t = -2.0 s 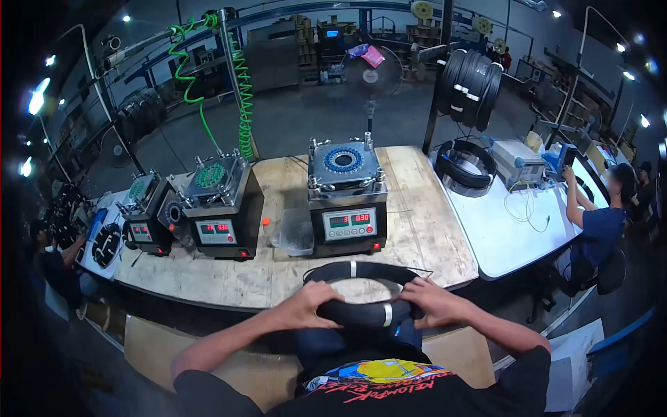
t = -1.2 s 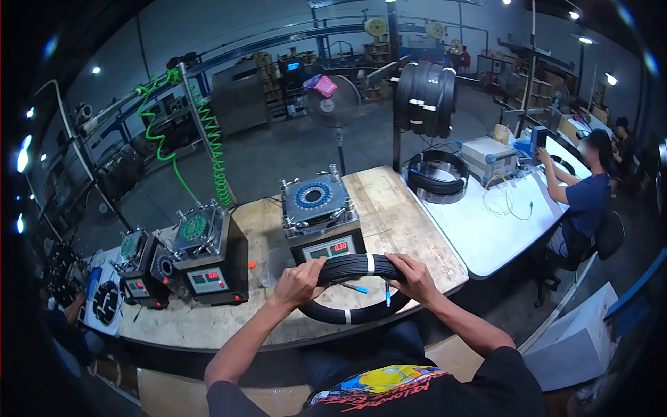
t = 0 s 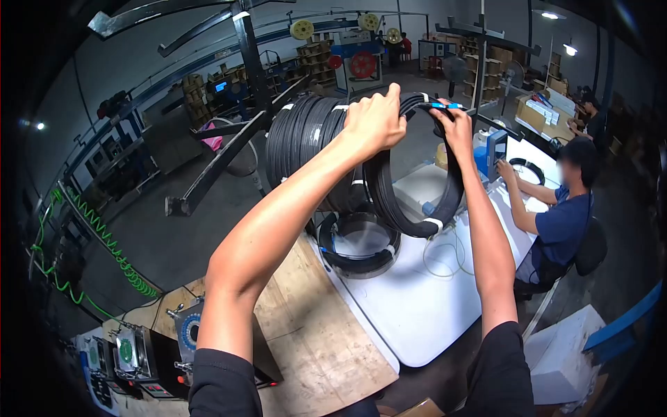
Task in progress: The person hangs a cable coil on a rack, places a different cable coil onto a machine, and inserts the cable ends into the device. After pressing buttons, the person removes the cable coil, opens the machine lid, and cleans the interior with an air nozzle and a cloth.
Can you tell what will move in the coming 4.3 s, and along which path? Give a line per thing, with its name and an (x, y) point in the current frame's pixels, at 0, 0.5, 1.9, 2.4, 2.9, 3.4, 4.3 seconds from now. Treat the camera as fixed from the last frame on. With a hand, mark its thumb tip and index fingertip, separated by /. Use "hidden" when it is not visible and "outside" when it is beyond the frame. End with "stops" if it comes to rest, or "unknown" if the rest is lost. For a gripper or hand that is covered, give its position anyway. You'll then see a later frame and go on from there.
black cable coil with blue connectors: (415, 166) (370, 156) (320, 183) (320, 183) (320, 183) hidden hidden
left hand: (402, 117)/(388, 99) (364, 125)/(361, 99) (210, 349)/(227, 318) unknown
right hand: (432, 111)/(440, 106) (390, 116)/(387, 103) (373, 191)/(377, 175) (99, 344)/(95, 337) unknown

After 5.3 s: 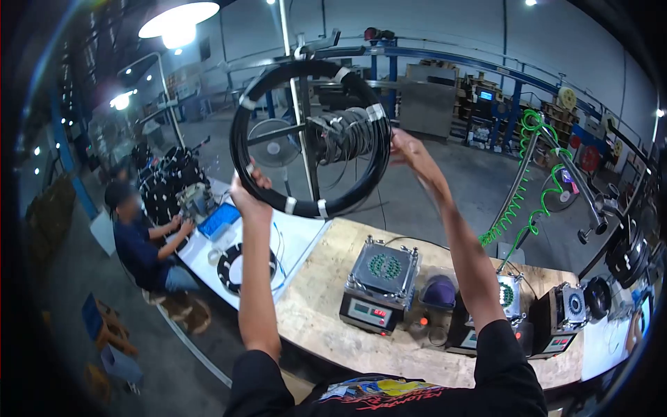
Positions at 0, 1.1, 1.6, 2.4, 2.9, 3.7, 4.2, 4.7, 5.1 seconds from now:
black cable coil with blue connectors: (311, 139) (377, 286) (371, 300) (365, 304) (361, 310) (363, 309) (355, 313) stops
left hand: (238, 167)/(251, 159) (331, 240)/(343, 235) (330, 259)/(340, 252) (316, 270)/(323, 271) (313, 336)/(317, 333) (322, 365)/(323, 363) (355, 340)/(354, 308) (353, 339)/(361, 317) (355, 330)/(366, 331)
right hand: (390, 140)/(382, 132) (417, 277)/(426, 263) (408, 296)/(417, 284) (431, 300)/(434, 291) (389, 360)/(386, 356) (356, 389)/(358, 384) (359, 334)/(352, 331) (357, 336)/(349, 335) (354, 336)/(349, 343)

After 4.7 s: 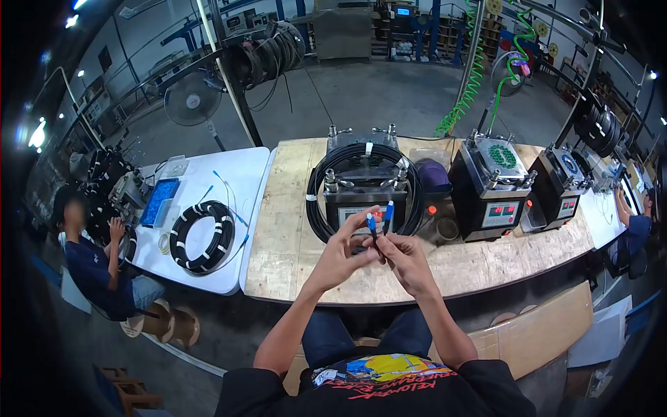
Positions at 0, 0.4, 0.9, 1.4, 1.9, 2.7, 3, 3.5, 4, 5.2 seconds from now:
black cable coil with blue connectors: (365, 196) (365, 192) (364, 191) (361, 193) (361, 194) (361, 194) (362, 194) (361, 195) (361, 196) (401, 196)
left hand: (380, 245)/(376, 207) (379, 226)/(393, 223) (373, 224)/(379, 222) (378, 235)/(382, 231) (377, 241)/(379, 232) (372, 241)/(372, 232) (374, 243)/(376, 235) (374, 247)/(374, 241) (349, 237)/(353, 236) (378, 249)/(379, 251)
right hand: (382, 239)/(367, 246) (377, 242)/(371, 258) (392, 230)/(386, 216) (391, 223)/(389, 219) (392, 244)/(391, 235) (395, 226)/(389, 216) (383, 240)/(376, 231) (383, 245)/(376, 234) (406, 211)/(408, 204) (539, 216)/(540, 209)

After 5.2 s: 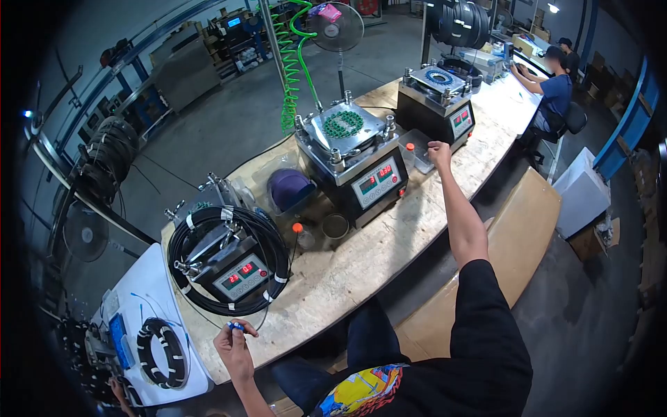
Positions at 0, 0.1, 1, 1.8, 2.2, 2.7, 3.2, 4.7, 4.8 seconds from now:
black cable coil with blue connectors: (229, 260) (228, 261) (197, 287) (186, 299) (198, 288) (217, 267) stops
left hand: (236, 326)/(244, 322) (235, 325)/(244, 322) (204, 309)/(192, 283) (172, 304)/(177, 295) (142, 279)/(139, 267) (156, 212)/(159, 208) (167, 215)/(168, 211) stops
right hand: (431, 150)/(430, 142) (436, 152)/(431, 140) (227, 320)/(231, 313) (190, 275)/(189, 269) (206, 180)/(206, 179) (193, 195)/(194, 189) (198, 199)/(197, 195) (192, 200)/(187, 200) (191, 201)/(187, 200)

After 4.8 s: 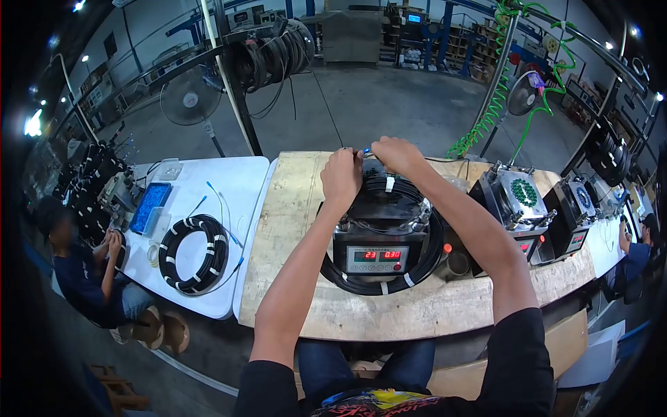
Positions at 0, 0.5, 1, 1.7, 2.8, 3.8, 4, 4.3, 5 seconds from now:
left hand: (360, 153)/(354, 158) (359, 153)/(354, 154) (359, 153)/(354, 155) (364, 159)/(362, 158) (375, 161)/(376, 159) (315, 151)/(329, 143) (320, 155)/(334, 150) (326, 158)/(340, 148) (342, 165)/(343, 147)
right hand: (388, 164)/(383, 158) (397, 168)/(393, 164) (397, 167)/(394, 166) (387, 169)/(390, 163) (415, 177)/(411, 159) (398, 147)/(408, 145) (393, 151)/(406, 156) (409, 144)/(412, 154) (409, 144)/(409, 144)

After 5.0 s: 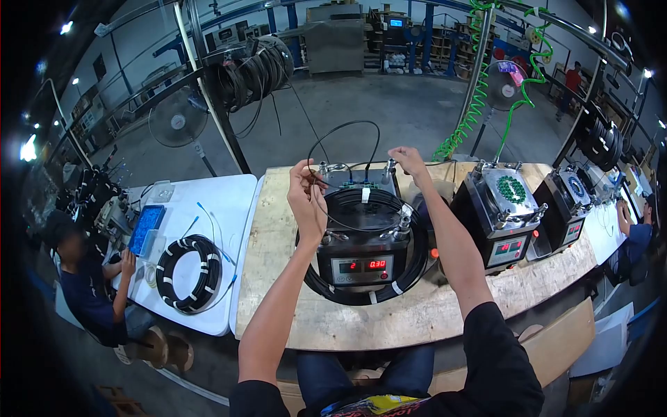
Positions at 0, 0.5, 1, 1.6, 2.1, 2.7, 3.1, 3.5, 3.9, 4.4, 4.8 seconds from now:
left hand: (316, 180)/(314, 162) (310, 178)/(303, 162) (335, 161)/(331, 159) (314, 156)/(314, 164) (308, 155)/(299, 158) (300, 179)/(300, 170) (347, 250)/(333, 239) (310, 235)/(305, 231) (313, 243)/(305, 237) (311, 239)/(307, 234) (310, 231)/(301, 216)
right hand: (387, 152)/(389, 151) (393, 152)/(394, 141) (408, 190)/(406, 179) (413, 190)/(406, 182) (414, 200)/(411, 190) (415, 204)/(413, 187) (417, 228)/(418, 211) (421, 228)/(417, 207) (418, 233)/(415, 211) (384, 232)/(409, 211) (416, 237)/(419, 226)

